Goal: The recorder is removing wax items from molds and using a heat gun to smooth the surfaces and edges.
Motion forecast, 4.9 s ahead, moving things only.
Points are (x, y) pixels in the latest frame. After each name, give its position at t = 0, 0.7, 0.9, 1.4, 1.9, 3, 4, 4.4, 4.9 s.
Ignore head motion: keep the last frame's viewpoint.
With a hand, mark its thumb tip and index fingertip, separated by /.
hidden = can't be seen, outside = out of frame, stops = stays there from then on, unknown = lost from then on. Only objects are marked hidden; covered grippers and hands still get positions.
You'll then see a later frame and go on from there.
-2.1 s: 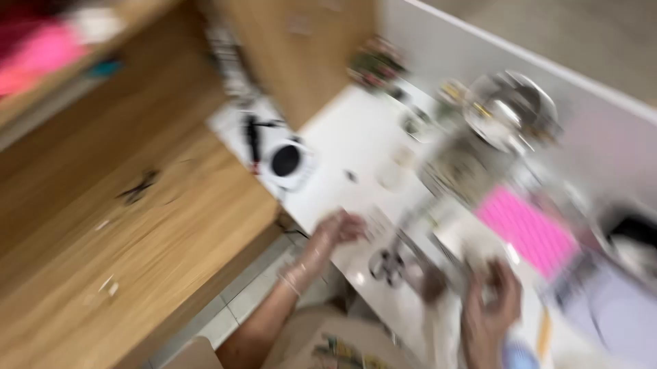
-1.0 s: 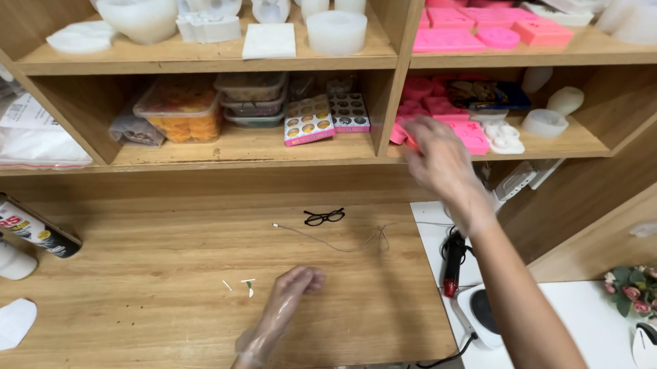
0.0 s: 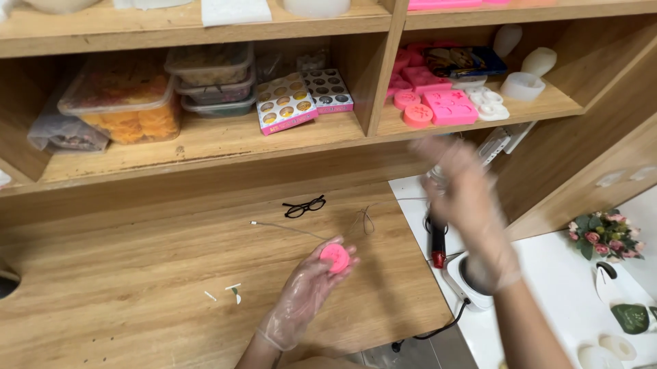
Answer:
small round pink mold: (335, 257) (314, 281) (323, 281) (326, 250) (340, 245) stops
white electric hot plate: (471, 279) (471, 279) (471, 279) (471, 279) (471, 279) (506, 264) (520, 258) stops
black heat gun with red nozzle: (438, 238) (438, 238) (438, 238) (438, 238) (438, 238) (438, 238) (439, 259) (324, 282) (273, 268)
left hand: (328, 257)/(342, 240) (317, 261)/(327, 277) (323, 269)/(326, 274) (326, 254)/(324, 240) (419, 296)/(414, 299) (473, 282)/(467, 290) (425, 281)/(422, 278) (293, 306)/(309, 293) (235, 283)/(253, 273)
right hand: (423, 181)/(419, 154) (471, 126)/(494, 104) (518, 229)/(519, 221) outside (488, 294)/(480, 295) (554, 269)/(526, 273) (499, 263)/(457, 261) (550, 244)/(541, 251) unknown

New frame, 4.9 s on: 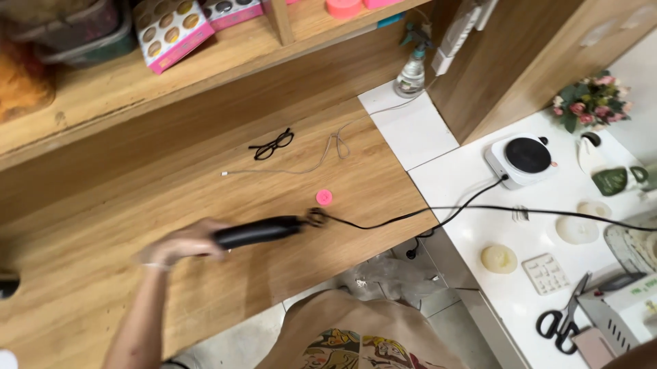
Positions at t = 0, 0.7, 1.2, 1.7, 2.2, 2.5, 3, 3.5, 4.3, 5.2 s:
black heat gun with red nozzle: (251, 234) (369, 179) (371, 172) (371, 172) (387, 168) (370, 175) (430, 221) (578, 367) (566, 308) (572, 242)
left hand: (217, 259)/(235, 243) (349, 191)/(354, 172) (438, 25)/(437, 24) (430, 33)/(435, 31) (383, 179)/(375, 152) (371, 185)/(371, 173) (430, 234)/(437, 207) outside outside/(553, 357) (570, 226)/(578, 210)

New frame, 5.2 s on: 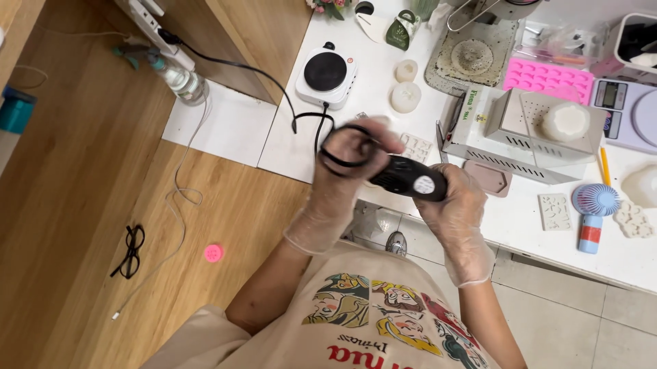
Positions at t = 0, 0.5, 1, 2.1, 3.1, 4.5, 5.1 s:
black heat gun with red nozzle: (406, 177) (393, 163) (422, 131) (390, 151) (413, 148) (498, 184) outside
round yellowish silicone mold: (381, 178) (381, 178) (375, 174) (369, 178) (376, 176) outside (403, 93)
left hand: (394, 163)/(391, 140) (384, 155)/(384, 104) (372, 191)/(379, 156) (350, 193)/(347, 165) (373, 194)/(374, 161) outside (426, 116)/(405, 55)
right hand: (415, 188)/(430, 173) (388, 178)/(408, 139) (410, 135)/(443, 106) (380, 160)/(399, 138) (404, 156)/(433, 132) (460, 182)/(475, 159) (605, 50)/outside

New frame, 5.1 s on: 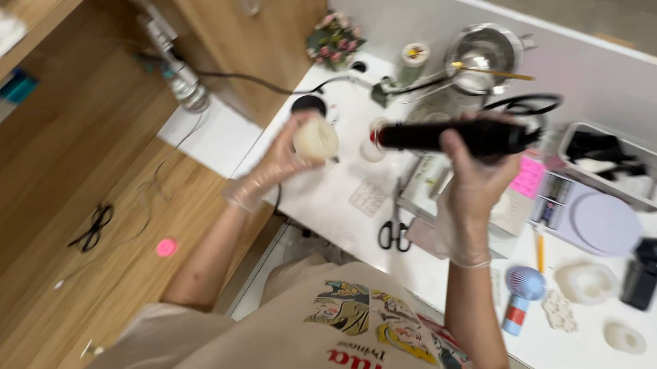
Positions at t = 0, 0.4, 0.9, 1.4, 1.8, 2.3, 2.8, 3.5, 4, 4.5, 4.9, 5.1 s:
black heat gun with red nozzle: (450, 137) (343, 122) (322, 130) (339, 134) (373, 123) (378, 160) (387, 157) (349, 97) (343, 85) (366, 82) (388, 121) (373, 141)
round yellowish silicone mold: (315, 139) (288, 158) (286, 153) (308, 161) (314, 156) (481, 36) (483, 54) (289, 137) (298, 140) (318, 139) (307, 42) outside
left hand: (330, 162)/(321, 109) (293, 180)/(291, 139) (282, 174)/(296, 137) (296, 180)/(321, 147) (303, 177)/(324, 142) (453, 62)/(490, 19) (466, 53)/(498, 33) (267, 119)/(303, 125) (282, 119)/(311, 132) (304, 120)/(328, 132) (294, 2)/(337, 30) outside
right hand: (441, 136)/(485, 117) (342, 121)/(370, 103) (315, 130)/(346, 111) (328, 136)/(367, 111) (362, 125)/(403, 100) (370, 159)/(392, 144) (380, 155)/(402, 139) (336, 98)/(371, 73) (326, 92)/(354, 58) (357, 88)/(390, 54) (380, 120)/(405, 99) (371, 136)/(394, 119)

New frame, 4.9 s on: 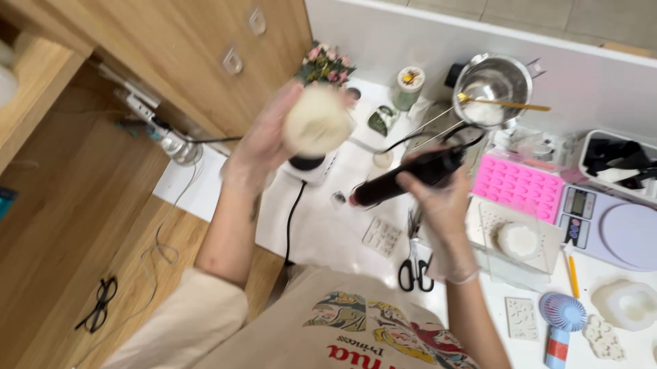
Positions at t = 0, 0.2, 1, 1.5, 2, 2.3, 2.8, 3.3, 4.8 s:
black heat gun with red nozzle: (408, 177) (394, 197) (411, 191) (409, 198) (431, 233) (433, 234) (432, 216) (389, 196) (412, 186)
round yellowish silicone mold: (317, 122) (446, 54) (439, 57) (241, 235) (233, 229) stops
round translucent white mold: (374, 188) (374, 188) (374, 188) (374, 188) (374, 188) (374, 188) (366, 199) (326, 204) (318, 202)
left hand: (300, 88)/(344, 102) (457, 42)/(466, 26) (438, 57)/(434, 29) (233, 220)/(238, 216) (228, 223)/(221, 211) (350, 215)/(337, 182) (369, 215)/(360, 181) (340, 225)/(324, 180) (339, 222)/(326, 176)
right hand: (399, 177)/(422, 154) (391, 193)/(412, 172) (405, 190)/(425, 171) (404, 193)/(435, 171) (426, 240)/(457, 225) (420, 237)/(458, 227) (420, 215)/(458, 201) (383, 203)/(421, 180) (395, 199)/(450, 169)

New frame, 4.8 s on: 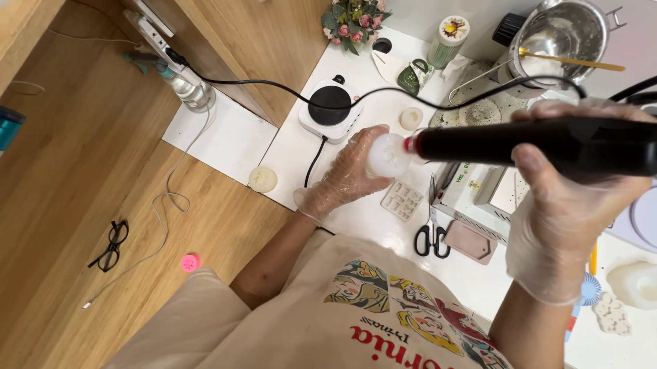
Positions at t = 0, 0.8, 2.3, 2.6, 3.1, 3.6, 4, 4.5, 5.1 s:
black heat gun with red nozzle: (534, 145) (469, 173) (471, 173) (482, 175) (487, 211) (471, 157) (461, 170) (474, 172) (414, 184)
round translucent white mold: (389, 155) (489, 65) (268, 159) (277, 159) (275, 153) stops
small round cream mold: (411, 118) (411, 118) (411, 118) (411, 118) (405, 117) (395, 157) (384, 172) (392, 175) (371, 177)
left hand: (393, 180)/(387, 129) (464, 114)/(503, 45) (289, 170)/(263, 146) (292, 168)/(268, 140) (408, 137)/(397, 103) (401, 179)/(404, 144) (395, 194)/(397, 157) (395, 196)/(405, 161) (374, 199)/(379, 167)
right hand: (512, 157)/(591, 129) (455, 172)/(487, 151) (458, 172)/(486, 148) (471, 176)/(509, 156) (470, 212)/(527, 200) (458, 163)/(507, 148) (443, 171)/(481, 147) (451, 171)/(505, 149) (409, 197)/(411, 172)

